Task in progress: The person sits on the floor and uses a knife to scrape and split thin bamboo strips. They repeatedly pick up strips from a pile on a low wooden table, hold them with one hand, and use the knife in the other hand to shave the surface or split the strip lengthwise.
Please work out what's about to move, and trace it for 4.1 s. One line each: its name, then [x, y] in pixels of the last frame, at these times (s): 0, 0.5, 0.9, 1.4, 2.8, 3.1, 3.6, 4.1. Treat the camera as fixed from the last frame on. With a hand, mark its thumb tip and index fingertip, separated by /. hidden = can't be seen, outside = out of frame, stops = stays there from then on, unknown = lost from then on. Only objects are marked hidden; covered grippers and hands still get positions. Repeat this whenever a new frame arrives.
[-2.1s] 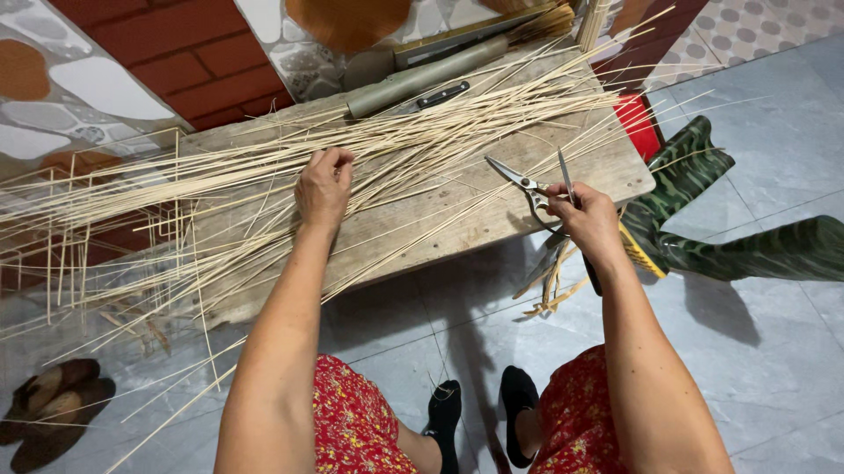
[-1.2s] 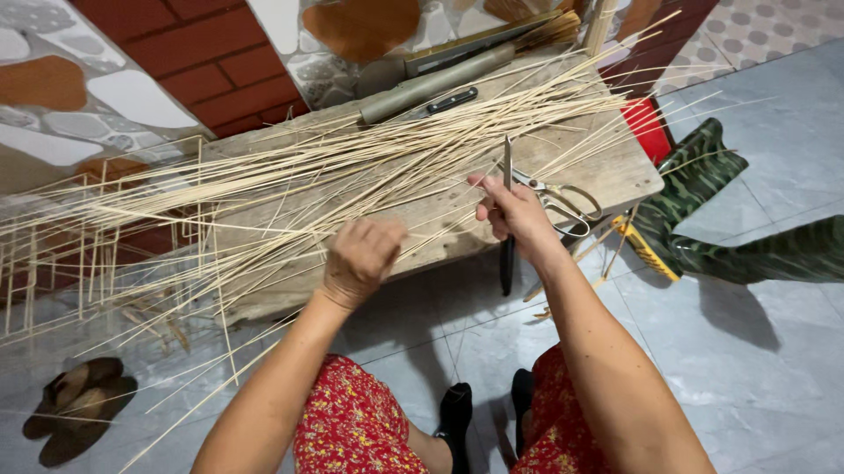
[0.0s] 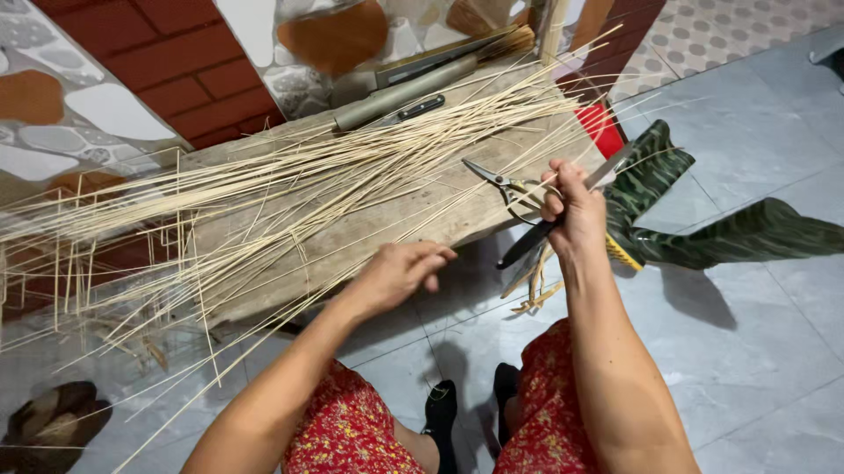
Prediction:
black-handled knife: [564, 208] [562, 237] [438, 377] [509, 400] [511, 456] [566, 414] [558, 414] outside
thin bamboo strip: [455, 246] [388, 295] [408, 363] [451, 400] [438, 408] [433, 389] [436, 388] [413, 416]
left hand: [443, 260]/[453, 254] [192, 435]/[197, 400] [346, 433]/[353, 394] outside outside/[358, 467] outside outside [372, 467]/[385, 453]
right hand: [568, 166]/[558, 165] [571, 191]/[557, 191] [408, 354]/[404, 358] [481, 376]/[475, 378] [489, 401]/[479, 369] [569, 350]/[556, 323] [559, 350]/[546, 324] [409, 464]/[392, 423]

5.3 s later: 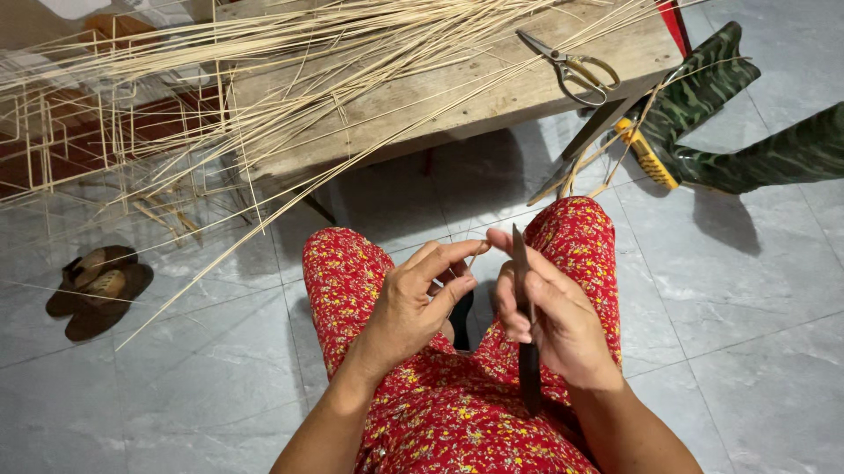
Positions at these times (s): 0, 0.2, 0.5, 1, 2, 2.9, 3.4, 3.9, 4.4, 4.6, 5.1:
black-handled knife: [525, 316] [519, 327] [516, 328] [518, 325] [579, 275] [565, 270] [536, 281] [514, 316] [509, 304] [511, 299] [546, 275]
thin bamboo strip: [475, 255] [477, 259] [475, 262] [476, 254] [465, 234] [468, 229] [491, 263] [467, 259] [468, 268] [468, 268] [477, 265]
left hand: [474, 280]/[483, 243] [474, 284]/[483, 244] [474, 285]/[479, 248] [465, 271]/[474, 249] [405, 258]/[410, 254] [405, 247]/[414, 240] [455, 289]/[467, 279] [446, 281]/[454, 276] [444, 294]/[453, 289] [441, 298]/[449, 292] [423, 312]/[434, 306]
right hand: [533, 274]/[497, 234] [522, 283]/[497, 240] [517, 285]/[493, 246] [519, 284]/[491, 238] [561, 251]/[554, 243] [564, 236]/[554, 231] [523, 235]/[512, 238] [489, 280]/[474, 250] [482, 276]/[472, 259] [489, 269]/[480, 254] [528, 235]/[522, 222]

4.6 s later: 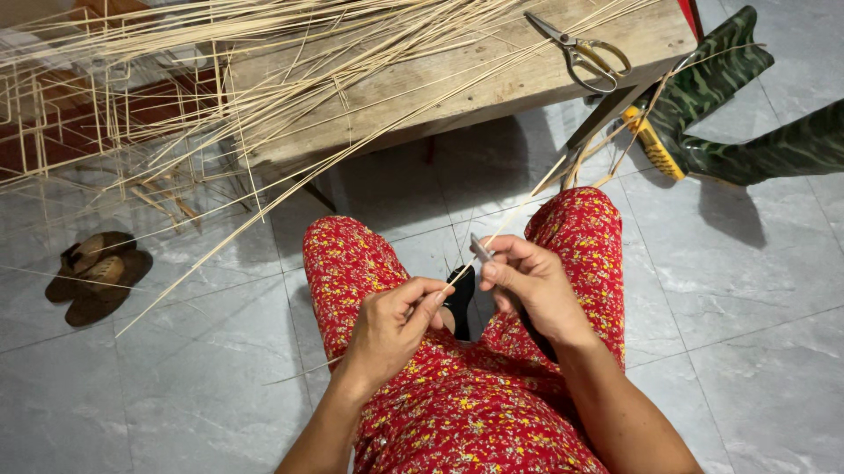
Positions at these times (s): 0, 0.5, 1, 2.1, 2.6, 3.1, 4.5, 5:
black-handled knife: [512, 298] [547, 274] [583, 260] [507, 295] [512, 295] [487, 352] [536, 333] [533, 334]
thin bamboo strip: [468, 266] [477, 262] [471, 253] [456, 262] [466, 251] [467, 238] [487, 262] [484, 261]
left hand: [441, 296]/[449, 290] [422, 309]/[433, 304] [397, 316]/[408, 305] [418, 295]/[426, 292] [382, 299]/[385, 285] [473, 231]/[476, 212] [482, 274]/[487, 244] [479, 270]/[485, 247]
right hand: [490, 266]/[481, 251] [530, 232]/[524, 220] [585, 200]/[580, 179] [477, 263]/[467, 244] [486, 259]/[472, 238] [447, 332]/[429, 309] [543, 289]/[508, 244] [537, 290]/[507, 246]

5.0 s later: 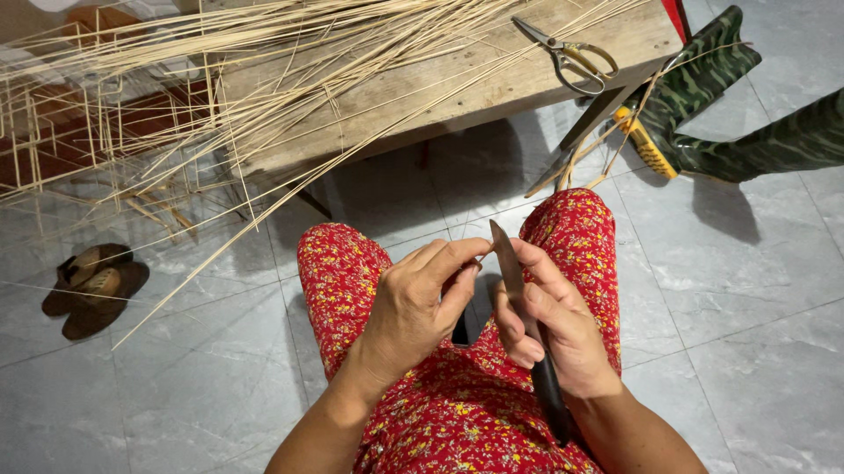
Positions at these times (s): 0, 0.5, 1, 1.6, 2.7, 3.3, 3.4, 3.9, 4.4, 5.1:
black-handled knife: [531, 329] [529, 328] [527, 329] [523, 327] [516, 332] [474, 360] [474, 358] [502, 329] [472, 344] [495, 315]
thin bamboo strip: [481, 258] [490, 245] [493, 242] [487, 250] [480, 247] [474, 209] [464, 210] [473, 227] [477, 174] [483, 192]
left hand: [477, 267]/[482, 244] [472, 267]/[480, 239] [472, 264]/[484, 236] [478, 258]/[475, 245] [451, 251]/[441, 216] [513, 160]/[501, 157] [507, 135]/[495, 135] [467, 238]/[464, 231] [495, 146]/[492, 146] [477, 201]/[471, 198]
right hand: [534, 286]/[504, 244] [528, 284]/[502, 241] [527, 277]/[502, 239] [519, 273]/[494, 237] [502, 272]/[480, 251] [435, 308]/[417, 293] [435, 306]/[418, 292] [473, 269]/[453, 247] [435, 297]/[416, 285] [465, 261]/[449, 247]

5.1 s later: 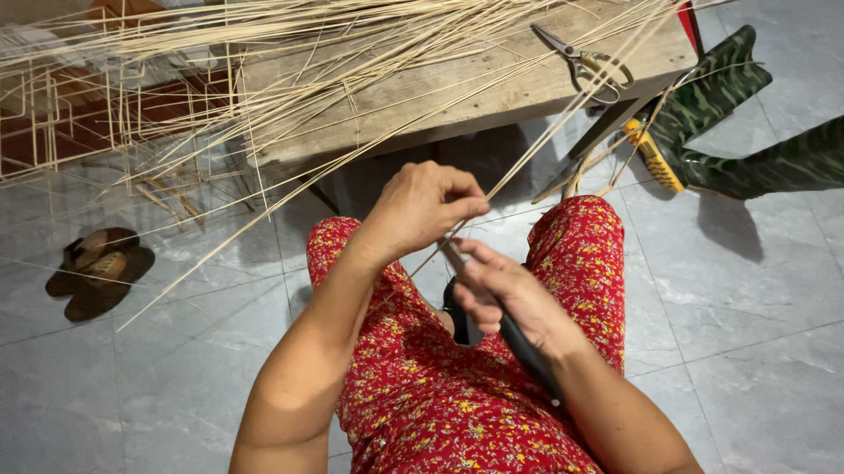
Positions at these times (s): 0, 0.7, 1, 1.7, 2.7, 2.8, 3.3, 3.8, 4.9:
black-handled knife: [498, 320] [499, 314] [497, 312] [497, 311] [494, 312] [494, 310] [473, 330] [486, 335] [480, 270]
thin bamboo strip: [492, 196] [468, 216] [471, 202] [463, 221] [461, 223] [463, 223] [478, 170] [404, 186] [456, 226]
left hand: [486, 205]/[480, 202] [458, 234]/[459, 222] [467, 213]/[467, 210] [456, 231]/[455, 225] [449, 241]/[450, 225] [448, 237]/[450, 231] [477, 175]/[476, 177] [401, 194]/[403, 183] [391, 319]/[393, 312]
right hand: [471, 265]/[454, 249] [468, 258]/[449, 248] [465, 262]/[447, 249] [464, 258]/[448, 247] [462, 263]/[442, 250] [461, 258]/[444, 249] [435, 289]/[419, 277] [447, 302]/[433, 292] [461, 225]/[453, 231]

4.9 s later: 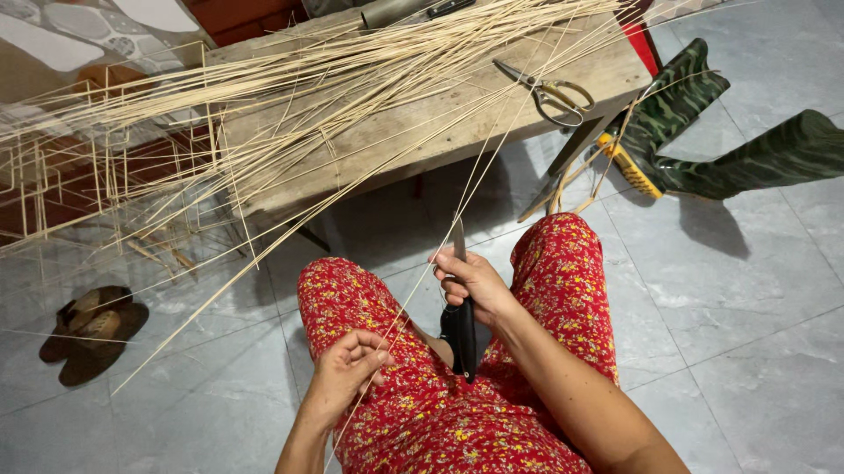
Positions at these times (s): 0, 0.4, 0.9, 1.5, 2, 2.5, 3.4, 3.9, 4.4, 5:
black-handled knife: [464, 298] [468, 294] [466, 289] [452, 302] [461, 303] [483, 285] [485, 274] [518, 263] [567, 242] [615, 240]
thin bamboo strip: [437, 257] [448, 272] [436, 261] [439, 259] [415, 199] [430, 180] [456, 257] [469, 251] [304, 233] [463, 112]
left hand: [381, 354]/[384, 347] [349, 356]/[360, 348] [342, 408]/[356, 400] [397, 329]/[396, 311] [385, 310]/[396, 307] [385, 328]/[394, 323] [349, 367]/[348, 341] [373, 318]/[383, 312] [261, 300]/[269, 292] [434, 129]/[434, 127]
right hand: [441, 256]/[435, 262] [452, 256]/[443, 253] [463, 246]/[445, 243] [436, 264]/[425, 267] [449, 264]/[435, 263] [474, 245]/[460, 245] [472, 237]/[461, 240] [510, 225]/[498, 224] [577, 199]/[563, 193] [634, 207]/[622, 193]

